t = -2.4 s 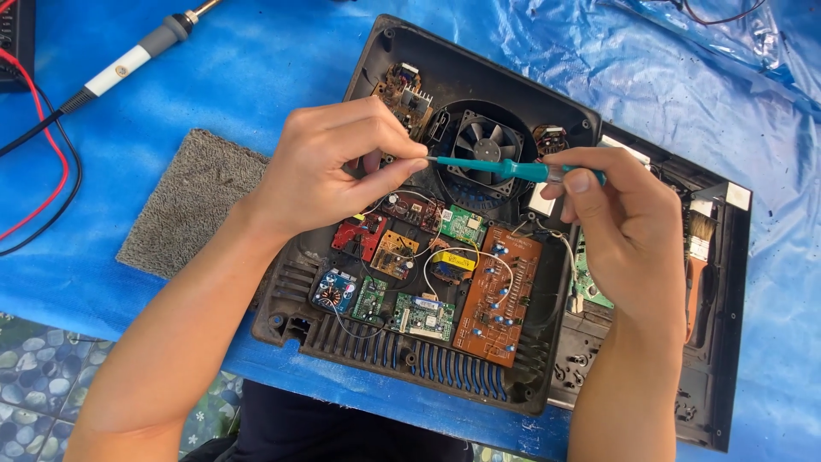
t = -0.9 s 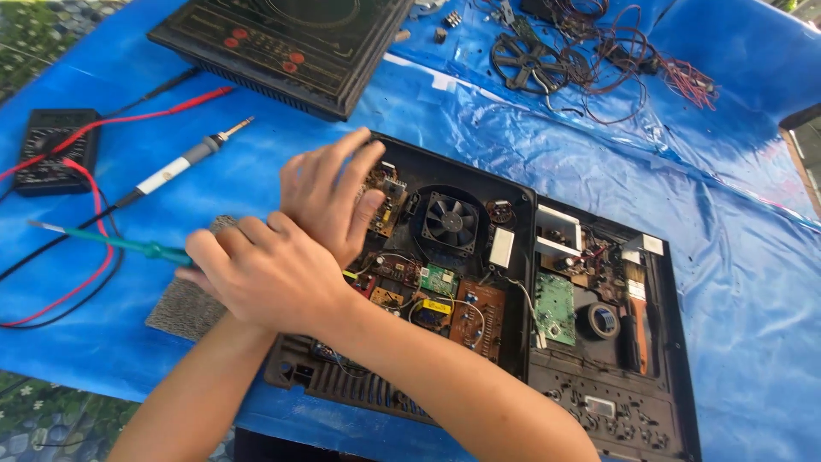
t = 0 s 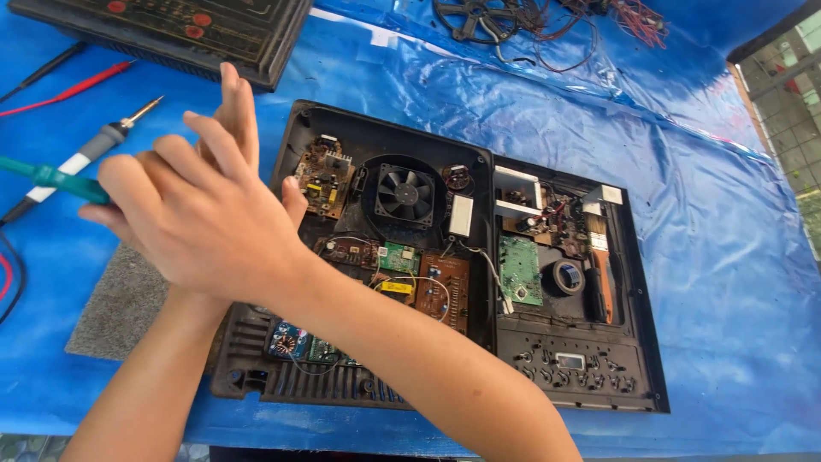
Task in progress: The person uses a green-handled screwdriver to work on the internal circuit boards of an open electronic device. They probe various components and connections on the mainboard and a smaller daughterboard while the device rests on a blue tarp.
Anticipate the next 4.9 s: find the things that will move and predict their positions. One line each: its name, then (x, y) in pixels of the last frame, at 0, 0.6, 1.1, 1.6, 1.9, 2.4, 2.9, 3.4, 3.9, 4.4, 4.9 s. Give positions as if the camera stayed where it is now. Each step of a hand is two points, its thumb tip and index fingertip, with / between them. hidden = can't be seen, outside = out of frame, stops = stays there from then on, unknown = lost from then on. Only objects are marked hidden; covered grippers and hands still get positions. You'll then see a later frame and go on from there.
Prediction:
green-handled screwdriver: (39, 175) outside (408, 28) (468, 174) (429, 184) (366, 194) (357, 193) (351, 198) (357, 192) stops
left hand: (303, 158)/(256, 103) (264, 172)/(199, 80) (277, 183)/(233, 81) (273, 153)/(272, 135) (279, 195)/(305, 173) (275, 202)/(298, 180) (278, 203)/(298, 183) (280, 196)/(296, 177) (296, 180)/(296, 176) (305, 189)/(296, 180) (305, 189)/(296, 182)
right hand: (97, 198)/(142, 182) (38, 303)/(71, 270) (393, 65)/(398, 61) (492, 175)/(519, 162) (459, 188)/(467, 162) (394, 204)/(396, 173) (388, 210)/(387, 182) (380, 212)/(376, 187) (385, 205)/(386, 181) stops

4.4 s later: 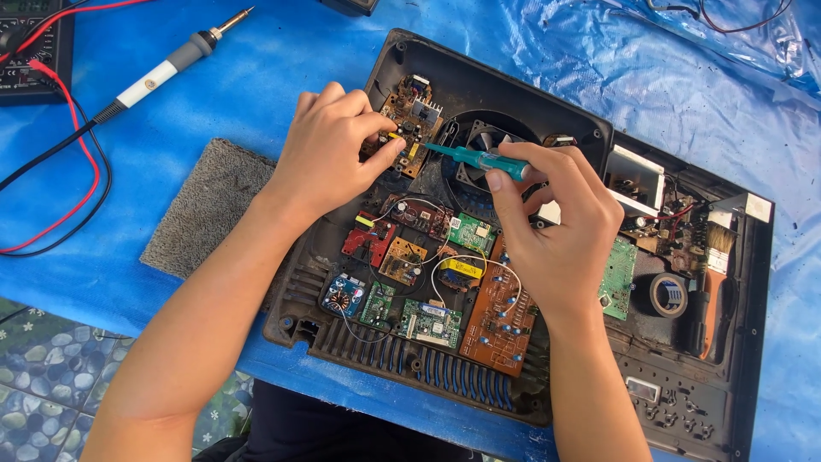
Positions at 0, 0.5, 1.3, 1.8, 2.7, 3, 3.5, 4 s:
right hand: (494, 176)/(504, 149) (492, 177)/(500, 150) (487, 178)/(494, 154) (485, 180)/(490, 155) stops

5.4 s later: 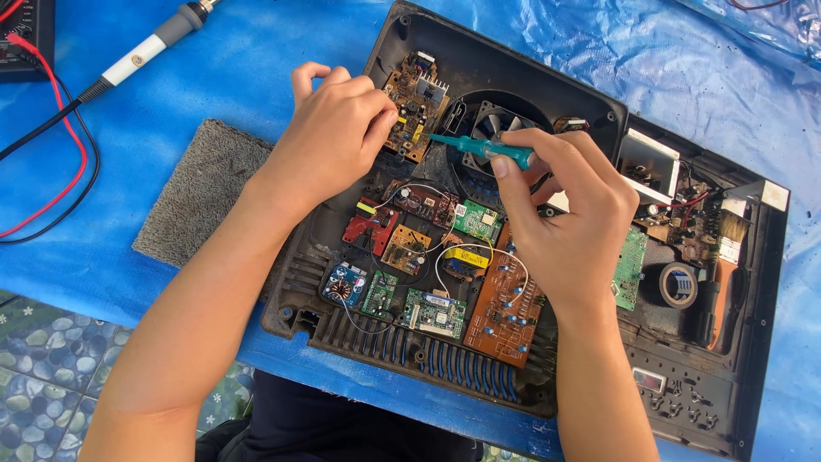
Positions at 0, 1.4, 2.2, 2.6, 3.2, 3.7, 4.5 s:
left hand: (391, 112)/(389, 119) (388, 111)/(392, 115) (394, 110)/(389, 121) (391, 108)/(390, 119) (401, 126)/(388, 121) stops

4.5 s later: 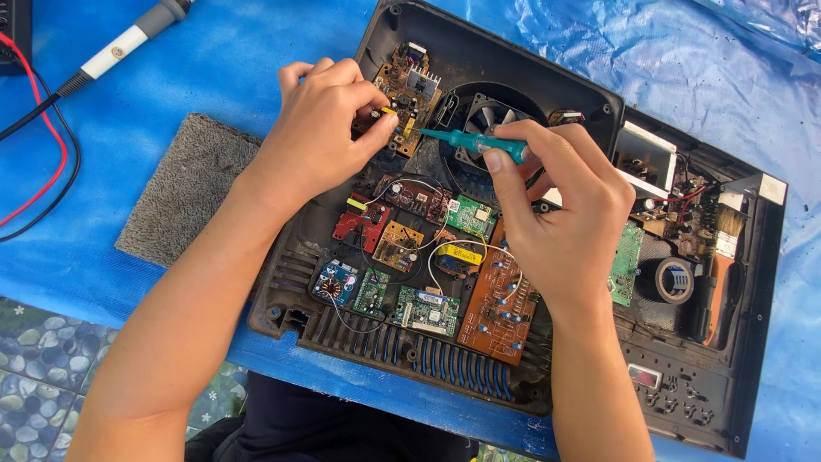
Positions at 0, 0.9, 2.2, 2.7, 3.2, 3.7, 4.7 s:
green-handled screwdriver: (464, 140) (455, 145) (487, 167) (483, 164) stops
right hand: (492, 156)/(500, 130) (487, 158)/(493, 133) (526, 193)/(520, 163) (519, 188)/(518, 159) (512, 197)/(524, 173) (511, 194)/(521, 174) (513, 193)/(522, 164)

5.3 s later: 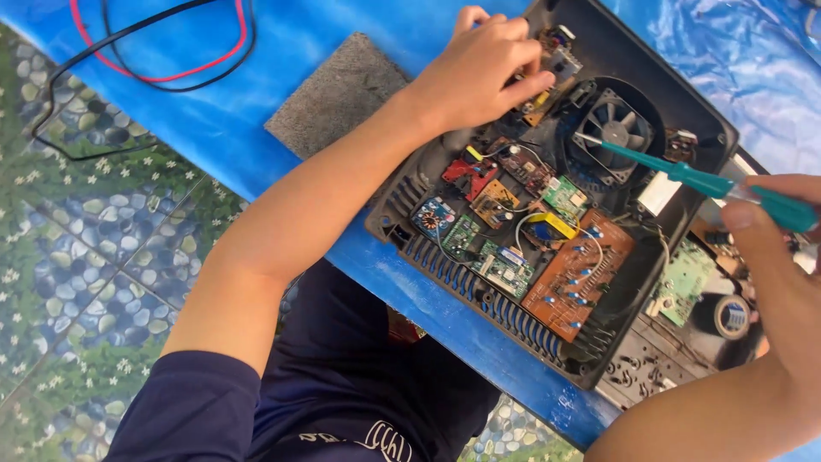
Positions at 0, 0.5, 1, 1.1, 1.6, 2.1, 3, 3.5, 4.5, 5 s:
green-handled screwdriver: (686, 175) (777, 259) (768, 277) (784, 270) (735, 176) (695, 133) (642, 130) (641, 128) (635, 109) (640, 72)
left hand: (548, 74)/(525, 84) (634, 115)/(631, 123) outside outside (583, 35)/(579, 33) (522, 56)/(555, 34) (521, 89)/(528, 83) stops
right hand: (735, 213)/(758, 190) outside outside outside (753, 205)/(793, 180) (708, 157)/(739, 134) (661, 166)/(682, 135) (661, 164)/(681, 135) (651, 143)/(660, 114) (647, 79)/(665, 48)

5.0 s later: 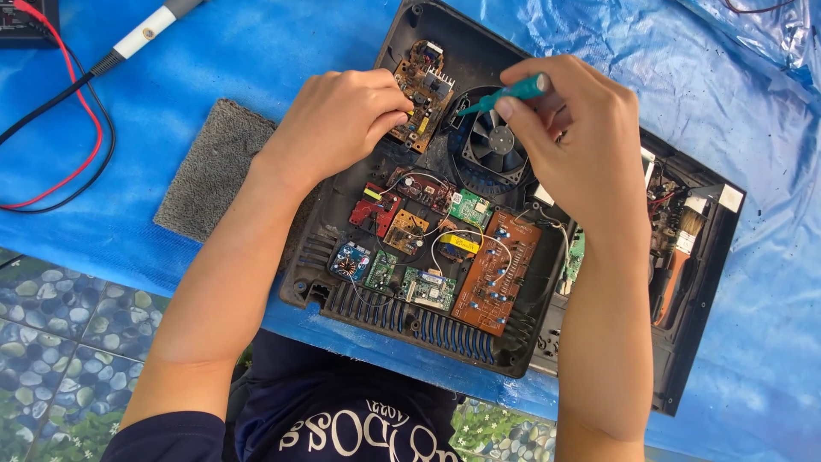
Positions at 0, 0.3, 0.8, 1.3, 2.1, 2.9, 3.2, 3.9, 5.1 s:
green-handled screwdriver: (493, 100) (488, 97) (491, 99) (490, 97) (489, 95) (517, 80) (519, 76) (510, 86) (508, 86)
right hand: (501, 104)/(508, 76) (484, 88)/(502, 76) (490, 96)/(504, 73) (488, 76)/(515, 77) (485, 73)/(517, 67) (539, 60)/(549, 43) (530, 60)/(545, 48) (519, 61)/(543, 67) (516, 69)/(533, 58)

